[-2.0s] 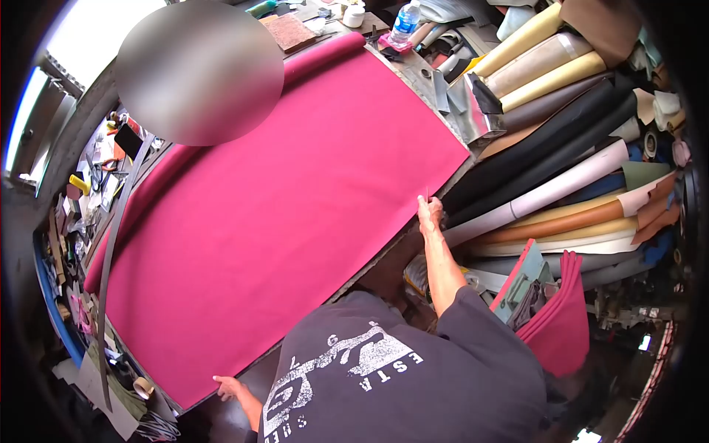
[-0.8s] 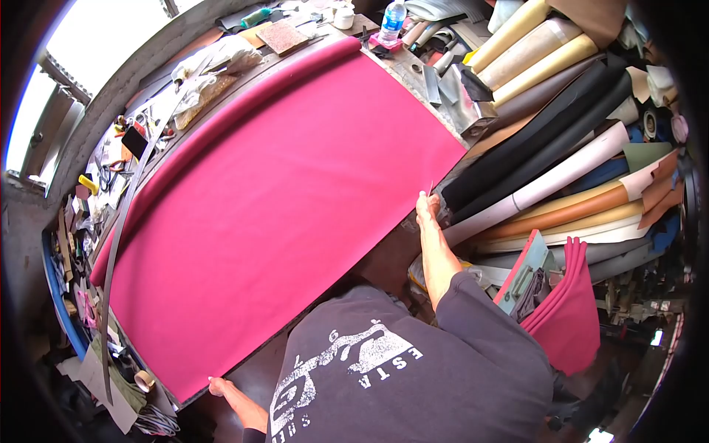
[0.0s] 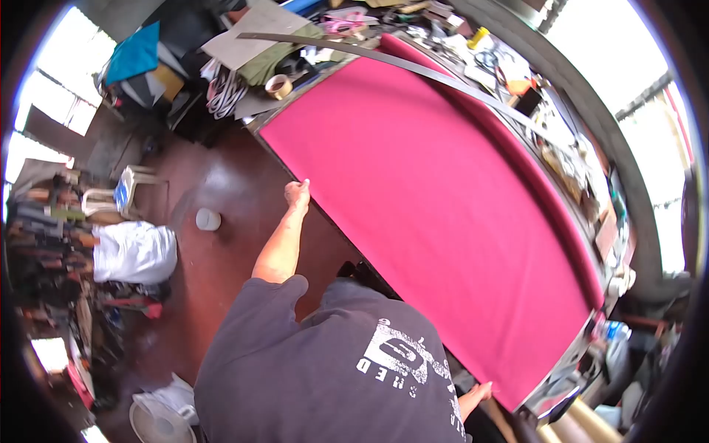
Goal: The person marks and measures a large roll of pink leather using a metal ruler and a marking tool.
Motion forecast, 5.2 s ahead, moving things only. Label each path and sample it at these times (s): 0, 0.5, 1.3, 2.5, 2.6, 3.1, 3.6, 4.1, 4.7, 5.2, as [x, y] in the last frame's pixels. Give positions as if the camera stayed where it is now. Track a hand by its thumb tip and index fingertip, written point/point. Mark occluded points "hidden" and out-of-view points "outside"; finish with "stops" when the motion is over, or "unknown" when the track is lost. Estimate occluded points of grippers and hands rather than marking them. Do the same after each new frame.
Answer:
pink leather sheet with rolled end: [449, 205] [436, 203] [386, 159] [420, 175] [423, 199] [443, 210] [429, 226] stops
small wooden-handled marking blade: hidden hidden hidden hidden [407, 248] [400, 249] [431, 281] [516, 380] [495, 307] [500, 246]
left hand: [308, 179]/[305, 188] [305, 182]/[303, 189] [270, 138]/[267, 149] [275, 140]/[277, 146] [274, 140]/[273, 151] [269, 143]/[266, 148] [348, 180]/[346, 160] [476, 273]/[489, 251] [462, 275]/[477, 254] [376, 198]/[369, 173]
right hand: [486, 369]/[479, 373] [482, 343]/[479, 348] [440, 312]/[444, 317] [401, 258]/[414, 245] [403, 260]/[422, 255] [397, 260]/[417, 260] [429, 290]/[448, 289] [510, 385]/[520, 388] [497, 313]/[507, 301] [505, 259]/[514, 238]

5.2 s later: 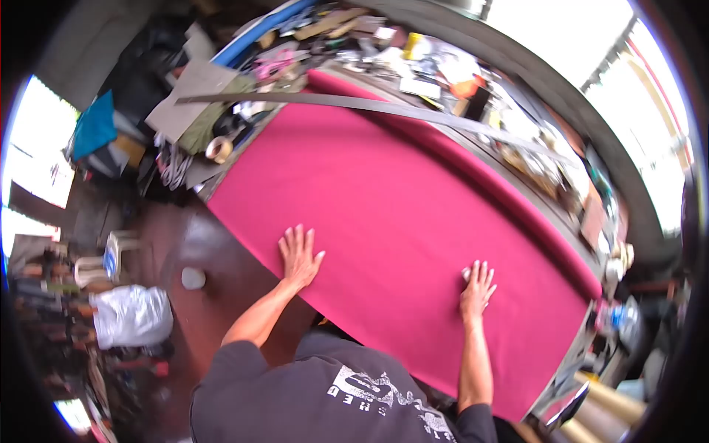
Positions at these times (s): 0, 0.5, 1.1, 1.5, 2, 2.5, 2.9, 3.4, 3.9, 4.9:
long metal ruler: [404, 111] [404, 111] [400, 125] [449, 127] [465, 219] [456, 238] [412, 212] [404, 209] [412, 213] [441, 207]
small wooden-handled marking blade: [466, 274] [468, 245] [456, 126] [489, 119] [542, 259] hidden hidden hidden hidden hidden
left hand: [322, 254]/[310, 231] [304, 134]/[291, 120] [272, 101]/[275, 103] [258, 89]/[267, 89] [355, 140]/[359, 138] [380, 168]/[382, 166] [369, 174]/[371, 176] [365, 179]/[368, 188] [373, 192]/[369, 168] [235, 201]/[222, 187]
right hand: [474, 286]/[480, 263] [473, 254]/[475, 236] [465, 135]/[459, 118] [501, 133]/[499, 120] [544, 270]/[546, 260] [525, 295]/[528, 276] [521, 293]/[523, 273] [517, 299]/[519, 277] [514, 299]/[519, 280] [382, 329]/[393, 318]

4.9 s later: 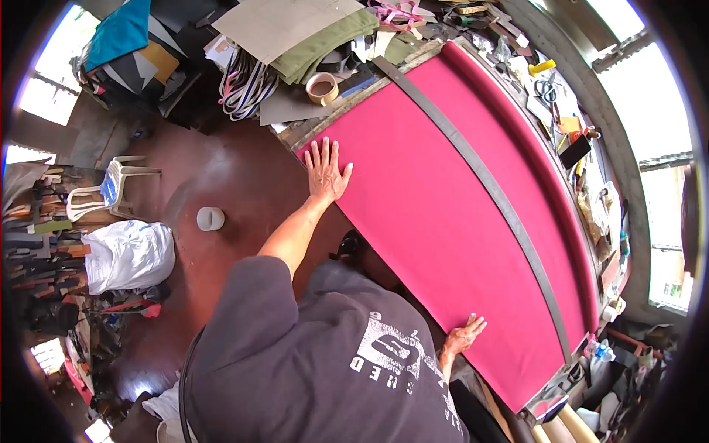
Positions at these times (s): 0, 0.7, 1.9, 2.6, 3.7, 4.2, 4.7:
long metal ruler: [493, 188] [493, 188] [493, 188] [493, 188] [510, 224] [466, 203] [466, 203]
small wooden-handled marking blade: hidden [462, 318] [516, 396] [524, 384] hidden [565, 234] [431, 70]
left hand: [351, 166]/[336, 142] [363, 179]/[357, 155] [475, 368]/[491, 364] [518, 299]/[530, 280] [522, 292]/[529, 269] [430, 108]/[411, 89] [426, 103]/[409, 87]
right hand: [470, 326]/[482, 318] [459, 326]/[474, 323] [512, 400]/[518, 402] [521, 388]/[528, 388] [551, 282]/[551, 275] [582, 225]/[560, 224] [421, 66]/[417, 68]

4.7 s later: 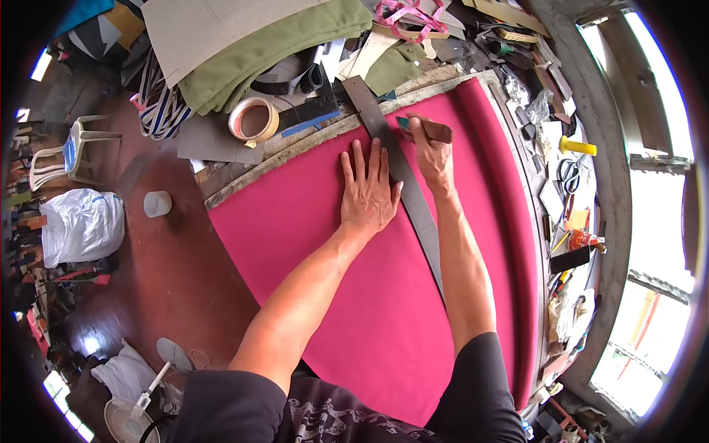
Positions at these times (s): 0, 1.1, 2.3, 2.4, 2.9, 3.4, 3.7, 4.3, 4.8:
small wooden-handled marking blade: [427, 130] [403, 118] [489, 379] [490, 387] [491, 383] [495, 424] [494, 421] [512, 436] [486, 423]
left hand: [400, 183]/[383, 148] [399, 182]/[381, 141] [461, 331]/[456, 314] [463, 334]/[458, 319] [478, 394]/[476, 384] [483, 400]/[490, 394] [484, 410]/[494, 404] [484, 410]/[494, 404] [483, 416]/[492, 406]
right hand: [413, 120]/[407, 118] [391, 118]/[392, 115] [485, 375]/[485, 371] [485, 384]/[487, 379] [487, 385]/[487, 380] [492, 422]/[494, 420] [492, 421]/[494, 419] [511, 434]/[514, 432] [484, 424]/[484, 423]

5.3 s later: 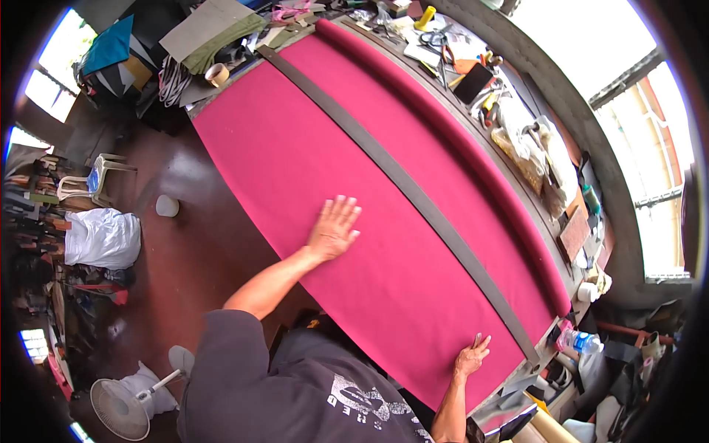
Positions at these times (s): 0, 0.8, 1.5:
pink leather sheet with rolled end: [382, 194] [369, 187] [372, 199]
small wooden-handled marking blade: [475, 342] [441, 400] [437, 400]
left hand: [357, 233]/[358, 207] [257, 197]/[237, 194] [233, 146]/[235, 155]
right hand: [474, 342]/[491, 335] [438, 394]/[445, 395] [438, 391]/[435, 394]

